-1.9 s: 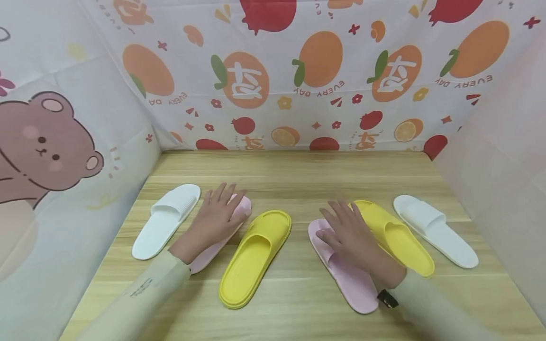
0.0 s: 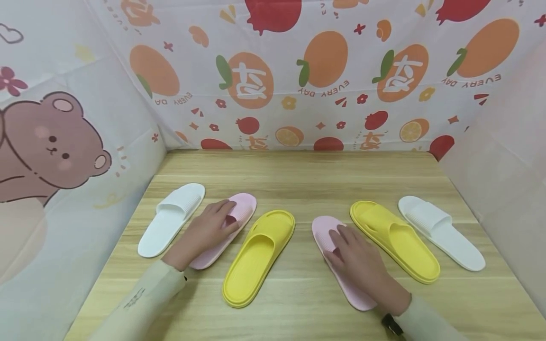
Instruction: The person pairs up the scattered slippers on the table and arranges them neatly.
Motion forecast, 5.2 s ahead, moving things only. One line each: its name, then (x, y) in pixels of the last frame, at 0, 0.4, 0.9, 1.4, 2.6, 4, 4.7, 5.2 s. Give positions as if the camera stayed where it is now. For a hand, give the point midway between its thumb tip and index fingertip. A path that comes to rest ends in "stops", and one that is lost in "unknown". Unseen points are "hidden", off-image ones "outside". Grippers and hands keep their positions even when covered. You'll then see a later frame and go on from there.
pink slipper: (224, 229) (226, 228) (231, 225) (238, 216) (258, 198) (275, 182) (285, 178) (288, 176)
pink slipper: (342, 262) (340, 255) (337, 247) (334, 235) (323, 215) (316, 191) (313, 180) (313, 177)
left hand: (223, 213) (225, 211) (229, 207) (238, 200) (254, 187) (269, 171) (279, 165) (284, 163)
right hand: (315, 244) (313, 237) (309, 230) (306, 219) (298, 199) (293, 178) (293, 167) (293, 165)

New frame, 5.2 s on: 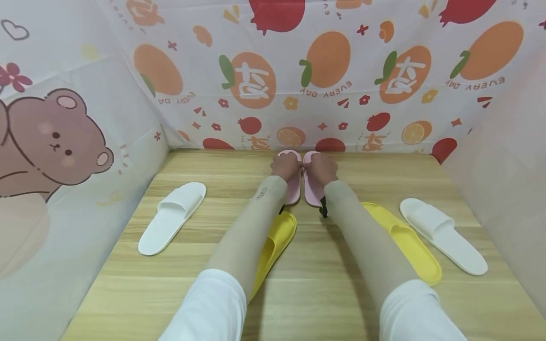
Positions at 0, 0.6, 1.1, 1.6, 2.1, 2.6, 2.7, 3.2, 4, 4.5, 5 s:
yellow slipper: (403, 241) (403, 241) (403, 241) (403, 241) (403, 241) (403, 241) (403, 241) (403, 241) (404, 250) (406, 251) (397, 251)
left hand: (285, 164) (286, 162) (281, 155) (287, 154) (287, 159) (283, 177) (282, 182) (277, 199) (267, 223) (262, 235) (260, 238)
right hand: (295, 165) (295, 163) (295, 159) (298, 159) (303, 164) (318, 179) (321, 182) (337, 202) (368, 225) (375, 228) (371, 230)

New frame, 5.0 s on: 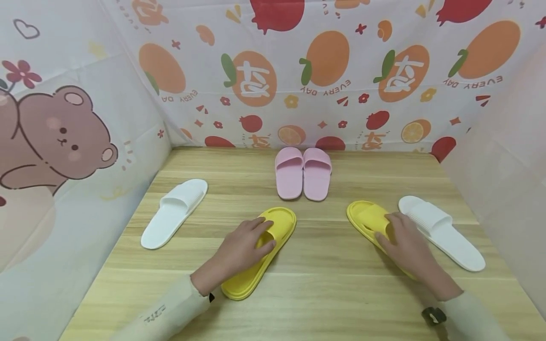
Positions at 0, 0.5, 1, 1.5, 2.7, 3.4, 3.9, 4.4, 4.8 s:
yellow slipper: (259, 252) (258, 251) (254, 250) (247, 247) (233, 239) (227, 230) (224, 223) (221, 218) (220, 212)
yellow slipper: (389, 240) (372, 244) (358, 249) (339, 253) (284, 257) (268, 250) (259, 241) (252, 230) (248, 218)
left hand: (260, 233) (256, 231) (250, 229) (242, 225) (226, 216) (217, 205) (214, 199) (211, 195) (209, 189)
right hand: (369, 227) (354, 230) (340, 232) (318, 235) (269, 236) (253, 228) (245, 220) (239, 210) (236, 199)

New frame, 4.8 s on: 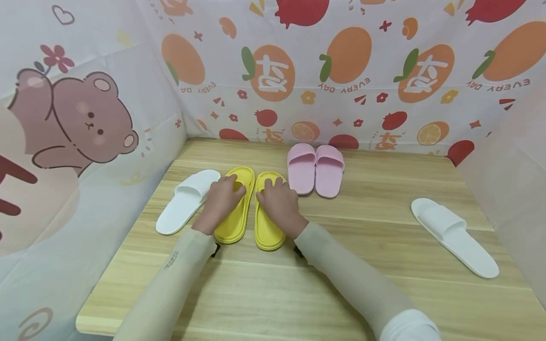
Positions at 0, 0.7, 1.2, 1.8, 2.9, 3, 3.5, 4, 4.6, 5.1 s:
yellow slipper: (235, 204) (237, 193) (239, 184) (243, 176) (245, 170) stops
yellow slipper: (270, 209) (267, 196) (267, 187) (268, 179) (268, 172) stops
left hand: (224, 181) (227, 172) (228, 168) (232, 161) (234, 153) (234, 153) (235, 151) (234, 149) (232, 153) (232, 168)
right hand: (250, 192) (248, 178) (248, 170) (250, 162) (252, 154) (252, 154) (252, 153) (251, 153) (255, 154) (275, 167)

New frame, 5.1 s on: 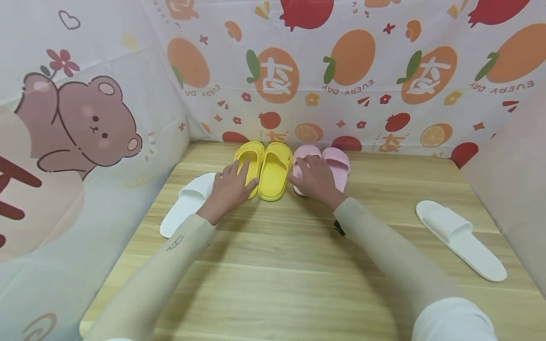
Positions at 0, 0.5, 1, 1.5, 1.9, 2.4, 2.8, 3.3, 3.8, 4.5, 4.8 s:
white slipper: (189, 203) (189, 203) (189, 203) (195, 204) (195, 206) (192, 216) (194, 223) (202, 230) (221, 231) (251, 227) (263, 227)
white slipper: (461, 240) (461, 240) (461, 240) (458, 238) (457, 241) (457, 244) (453, 247) (442, 249) (430, 249) (411, 249) (403, 249)
left hand: (237, 169) (206, 176) (194, 182) (188, 188) (188, 191) (187, 202) (188, 209) (197, 218) (218, 222) (249, 220) (261, 220)
right hand: (279, 168) (324, 184) (373, 195) (424, 215) (429, 221) (428, 227) (427, 230) (416, 234) (402, 234) (383, 235) (375, 235)

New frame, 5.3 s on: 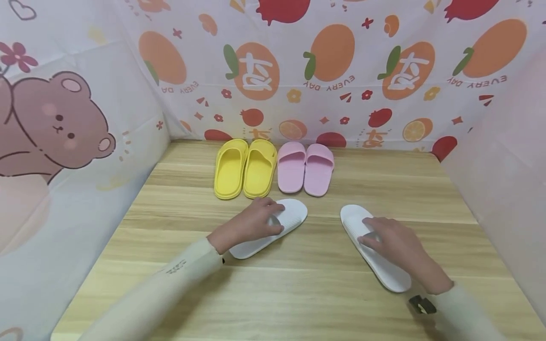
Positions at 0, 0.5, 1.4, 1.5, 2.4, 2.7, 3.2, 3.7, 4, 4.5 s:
white slipper: (269, 227) (290, 232) (328, 237) (330, 236) (350, 221) (352, 215) (355, 202) (355, 196) (354, 190) (352, 183)
white slipper: (375, 247) (367, 253) (365, 248) (366, 247) (383, 229) (386, 222) (387, 208) (385, 200) (383, 196) (381, 186)
left hand: (269, 220) (291, 221) (323, 221) (325, 220) (350, 212) (350, 208) (352, 198) (354, 187) (352, 185) (349, 173)
right hand: (350, 231) (345, 235) (347, 229) (349, 227) (366, 209) (368, 203) (367, 189) (366, 185) (365, 181) (362, 172)

